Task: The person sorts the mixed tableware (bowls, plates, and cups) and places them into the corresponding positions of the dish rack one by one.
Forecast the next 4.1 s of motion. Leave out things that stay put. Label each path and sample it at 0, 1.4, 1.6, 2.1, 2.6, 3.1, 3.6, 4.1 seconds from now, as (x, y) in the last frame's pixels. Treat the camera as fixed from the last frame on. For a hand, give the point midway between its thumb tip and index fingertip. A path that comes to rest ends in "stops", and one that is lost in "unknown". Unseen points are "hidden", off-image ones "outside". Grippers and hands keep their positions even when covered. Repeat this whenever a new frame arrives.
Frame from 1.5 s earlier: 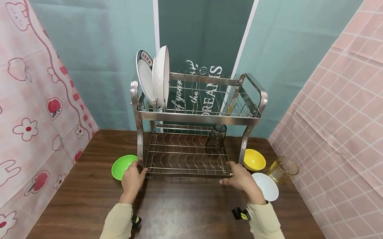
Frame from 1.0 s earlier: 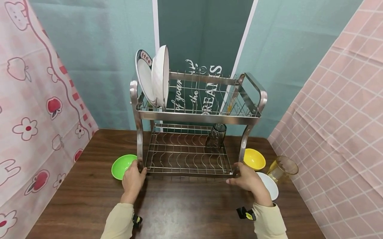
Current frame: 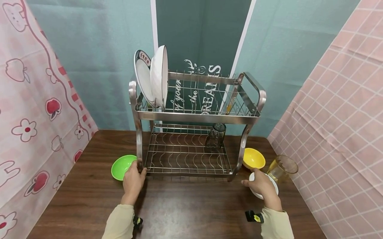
right hand: (253, 177) (284, 173) (291, 174) (297, 174) (292, 169) (289, 167) (292, 165) (294, 164)

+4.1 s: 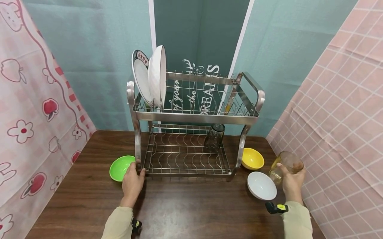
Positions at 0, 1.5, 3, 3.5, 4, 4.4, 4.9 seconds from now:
amber glass mug: (286, 167) (268, 170) (241, 170) (242, 169) (236, 169) (225, 172) (221, 170)
right hand: (293, 164) (278, 165) (250, 166) (251, 165) (244, 165) (233, 167) (228, 167)

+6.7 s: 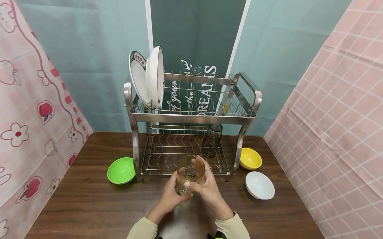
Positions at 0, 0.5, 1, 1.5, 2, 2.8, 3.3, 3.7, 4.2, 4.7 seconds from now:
amber glass mug: (190, 174) (188, 172) (184, 170) (184, 176) (184, 179) (181, 179) (180, 178) (181, 173) (183, 161) (189, 154)
left hand: (191, 184) (190, 182) (182, 179) (181, 183) (182, 184) (179, 181) (148, 163) (138, 157) stops
right hand: (195, 170) (194, 169) (201, 168) (197, 176) (192, 177) (192, 177) (192, 174) (192, 173) (193, 164) (195, 156)

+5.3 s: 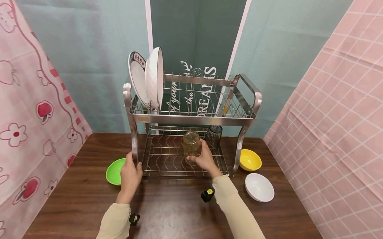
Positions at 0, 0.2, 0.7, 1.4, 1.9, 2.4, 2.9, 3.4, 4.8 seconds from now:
amber glass mug: (192, 147) (193, 145) (195, 140) (194, 138) stops
right hand: (197, 148) (197, 146) (198, 142) (197, 139) (198, 140) (197, 139) (197, 141) (197, 140) (199, 144)

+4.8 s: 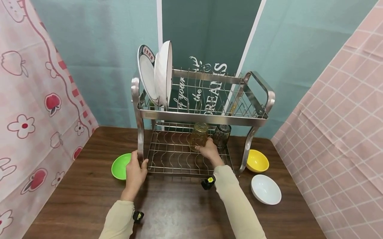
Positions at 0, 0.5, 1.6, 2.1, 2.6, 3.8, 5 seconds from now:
right hand: (205, 143) (207, 149) (217, 170) (231, 177) (242, 183) (259, 197) (259, 194)

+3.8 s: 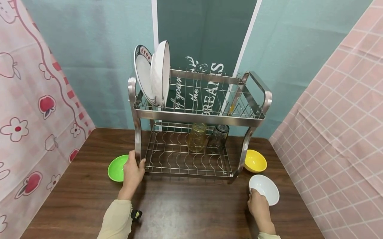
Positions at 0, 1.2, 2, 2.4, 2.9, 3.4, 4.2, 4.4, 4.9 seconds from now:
small white bowl: (264, 190) (262, 189) (252, 192) (246, 192) (241, 187) (231, 179) (222, 167) (221, 165) (218, 160)
right hand: (257, 197) (257, 194) (253, 190) (251, 188) (248, 182) (240, 176) (232, 164) (231, 161) (230, 157)

